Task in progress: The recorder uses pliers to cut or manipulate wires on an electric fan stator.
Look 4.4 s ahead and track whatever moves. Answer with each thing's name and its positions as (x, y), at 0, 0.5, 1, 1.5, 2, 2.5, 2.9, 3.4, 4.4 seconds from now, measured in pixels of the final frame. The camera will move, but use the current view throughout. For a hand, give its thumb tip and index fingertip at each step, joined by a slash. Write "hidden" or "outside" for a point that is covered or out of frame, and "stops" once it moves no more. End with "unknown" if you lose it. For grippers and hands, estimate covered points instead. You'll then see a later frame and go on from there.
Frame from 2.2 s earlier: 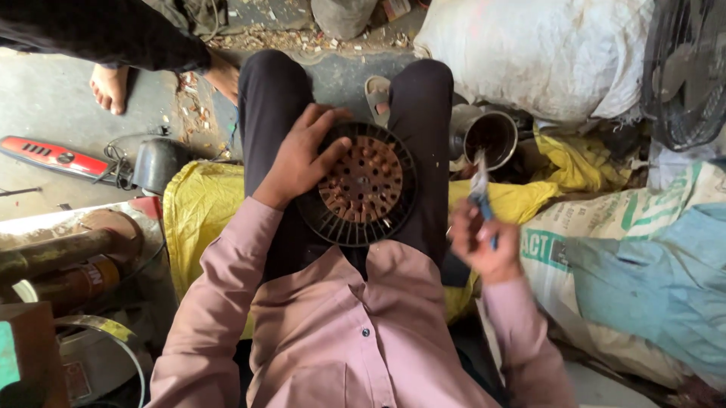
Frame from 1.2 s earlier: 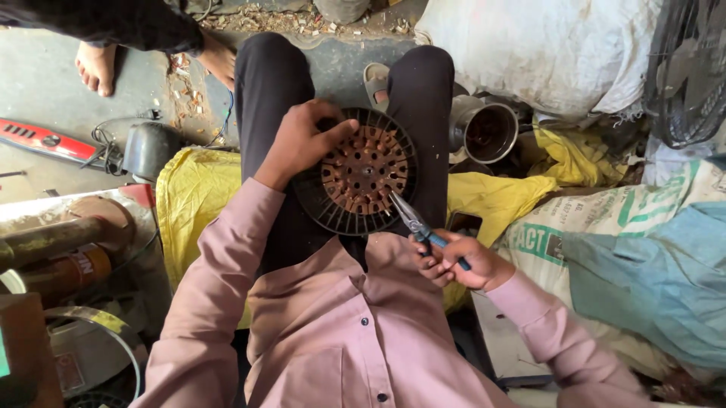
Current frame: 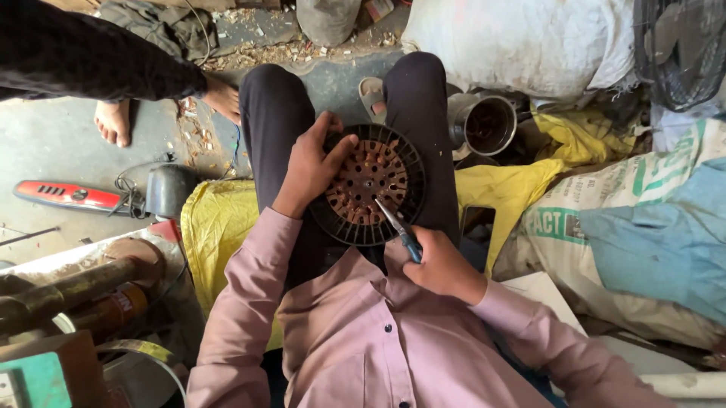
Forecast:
blue-handled needle-nose pliers: (404, 231) (405, 225) (398, 228) (398, 233) (409, 218) (407, 226) (466, 198) (517, 174) (416, 234)
left hand: (354, 138)/(336, 129) (356, 135)/(338, 131) (351, 138)/(330, 126) (347, 144)/(329, 136) (348, 139)/(334, 135) (346, 139)/(330, 134) (345, 146)/(331, 142) (345, 150)/(338, 135) (340, 147)/(354, 131)
right hand: (408, 263)/(412, 253) (406, 253)/(416, 234) (412, 268)/(401, 241) (435, 276)/(408, 258) (422, 241)/(426, 227) (410, 265)/(414, 249) (488, 281)/(472, 248) (525, 193)/(509, 181) (440, 275)/(415, 250)

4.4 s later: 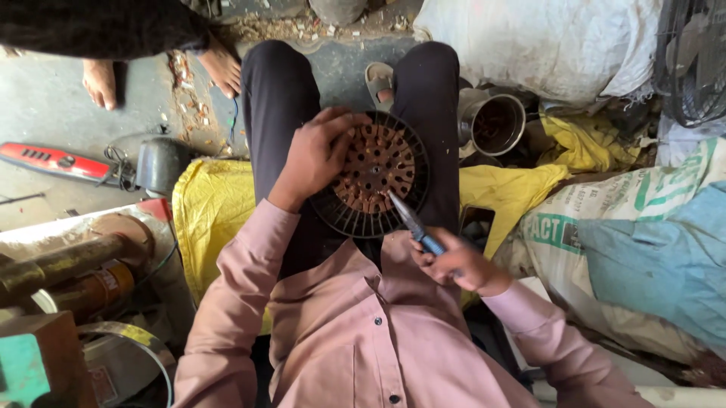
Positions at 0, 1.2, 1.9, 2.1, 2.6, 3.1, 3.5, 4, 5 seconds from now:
blue-handled needle-nose pliers: (417, 229) (399, 205) (439, 208) (499, 179) (526, 165) (429, 228) (405, 218) (405, 204) (402, 204)
left hand: (348, 134)/(364, 118) (344, 125)/(358, 112) (339, 131)/(354, 118) (338, 134)/(353, 121) (341, 125)/(340, 125) (359, 112)/(346, 94) (358, 116)/(362, 108) (352, 109)/(359, 101) (346, 108)/(350, 94)
right hand: (438, 272)/(415, 245) (410, 233)/(416, 206) (471, 267)/(453, 242) (510, 221)/(495, 185) (536, 191)/(512, 180) (461, 265)/(431, 247) (415, 261)/(403, 237) (410, 237)/(416, 226) (428, 250)/(411, 238)

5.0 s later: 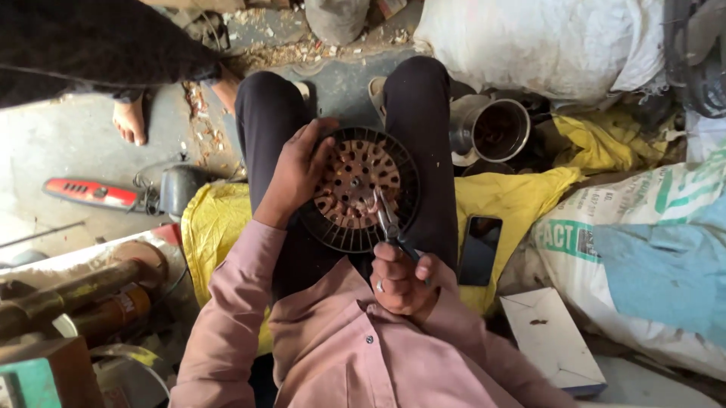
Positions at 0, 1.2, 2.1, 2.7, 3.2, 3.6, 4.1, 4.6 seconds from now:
blue-handled needle-nose pliers: (391, 229) (388, 205) (382, 225) (406, 224) (413, 198) (418, 210) outside (515, 175)
fan stator in round black housing: (356, 187) (356, 188) (356, 196) (350, 194) (357, 189) (354, 189) (355, 192) (338, 184)
left hand: (330, 138)/(333, 124) (320, 145)/(328, 135) (326, 155)/(330, 136) (321, 156)/(326, 140) (321, 152)/(327, 135) (320, 151)/(323, 136) (320, 158)/(320, 139) (353, 188)/(343, 172)
right hand: (419, 276)/(403, 262) (435, 242)/(415, 237) (427, 272)/(406, 256) (428, 266)/(413, 240) (431, 207)/(432, 194) (426, 217)/(427, 211) (680, 218)/outside (527, 195)/(511, 187)

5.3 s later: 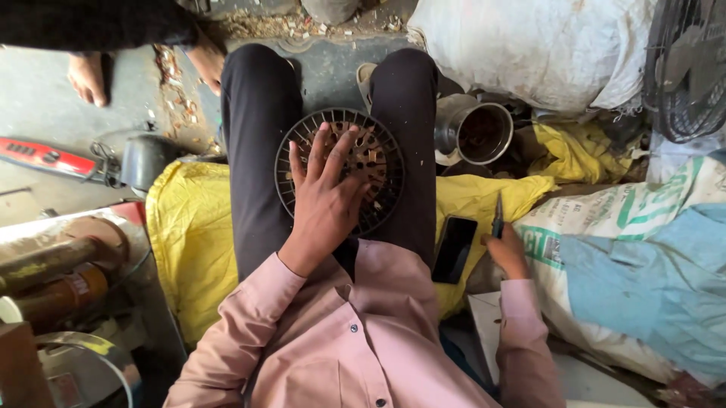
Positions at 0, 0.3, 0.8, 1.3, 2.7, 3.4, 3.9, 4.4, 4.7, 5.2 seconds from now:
blue-handled needle-nose pliers: (498, 220) (493, 216) (492, 211) (490, 220) (490, 220) (490, 220) (515, 202) (390, 229) (383, 222) (373, 223)
fan stator in round black housing: (340, 171) (346, 170) (350, 169) (362, 170) (335, 176) (319, 174) (341, 170) (345, 162) stops
left hand: (366, 188)/(365, 178) (365, 189)/(363, 179) (365, 189)/(364, 177) (358, 189)/(356, 178) (262, 143)/(260, 124) (331, 110)/(332, 103) (345, 107)/(348, 96) (336, 103)/(344, 88) (337, 101)/(345, 90) (335, 103)/(344, 96)
right hand: (486, 235)/(493, 226) (477, 233)/(497, 225) (479, 236)/(505, 219) (378, 209)/(387, 182) (498, 114)/(499, 115) (495, 216)/(499, 215) (521, 208)/(516, 212) (416, 230)/(418, 215) (410, 219)/(412, 209) (396, 229)/(395, 225)

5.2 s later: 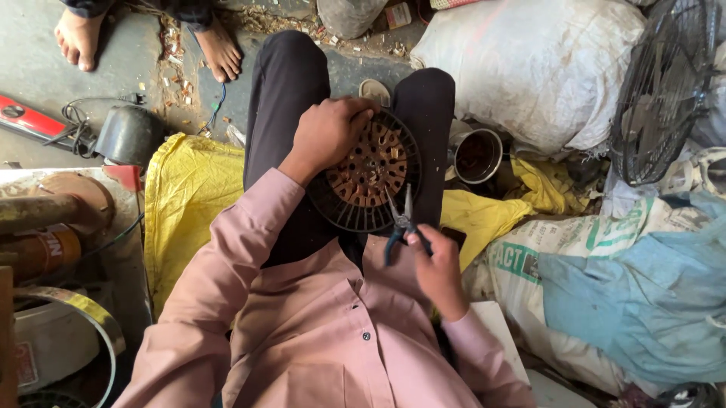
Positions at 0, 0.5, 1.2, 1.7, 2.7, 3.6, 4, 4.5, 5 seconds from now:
blue-handled needle-nose pliers: (404, 224) (424, 209) (420, 220) (427, 208) (411, 209) (419, 207) (409, 216) (399, 223) (394, 220)
fan stator in round black housing: (363, 169) (365, 167) (370, 168) (370, 164) (371, 168) (378, 164) (379, 171) (364, 169) (356, 167)
left hand: (370, 114)/(376, 109) (370, 113)/(377, 109) (375, 110)/(372, 106) (376, 113)/(374, 111) (374, 113)/(371, 111) (372, 109)/(370, 109) (375, 118)/(374, 115) (368, 117)/(362, 114) (358, 115)/(353, 114)
right hand: (409, 236)/(407, 232) (427, 222)/(434, 223) (416, 233)/(419, 236) (422, 223)/(427, 227) (397, 228)/(407, 221) (411, 243)/(419, 205) (402, 245)/(411, 233) (393, 276)/(388, 249) (415, 263)/(392, 240)

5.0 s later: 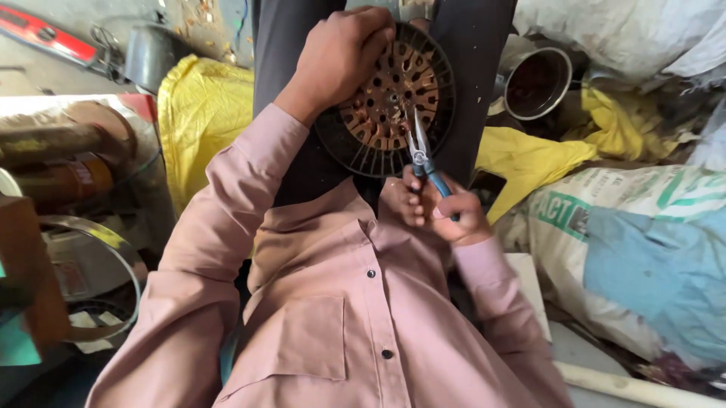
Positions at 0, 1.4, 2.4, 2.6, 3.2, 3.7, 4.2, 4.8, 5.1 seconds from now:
blue-handled needle-nose pliers: (423, 162) (417, 169) (567, 150) (551, 161) (445, 188) (428, 178) (421, 158) (422, 167) (512, 162)
fan stator in round black housing: (386, 100) (377, 106) (384, 113) (378, 110) (390, 113) (395, 109) (393, 113) stops
left hand: (390, 30)/(386, 30) (379, 36)/(379, 28) (371, 44)/(370, 30) (364, 41)/(362, 28) (389, 53)/(401, 35) (390, 49)/(396, 37) (384, 51)/(403, 25) (383, 52)/(404, 19) (373, 52)/(398, 23)
right hand: (446, 215)/(422, 187) (433, 221)/(424, 197) (571, 176)/(559, 162) (558, 200)/(541, 180) (482, 234)/(454, 210) (416, 211)/(420, 199) (424, 193)/(436, 183) (432, 217)/(423, 197) (512, 214)/(503, 187)

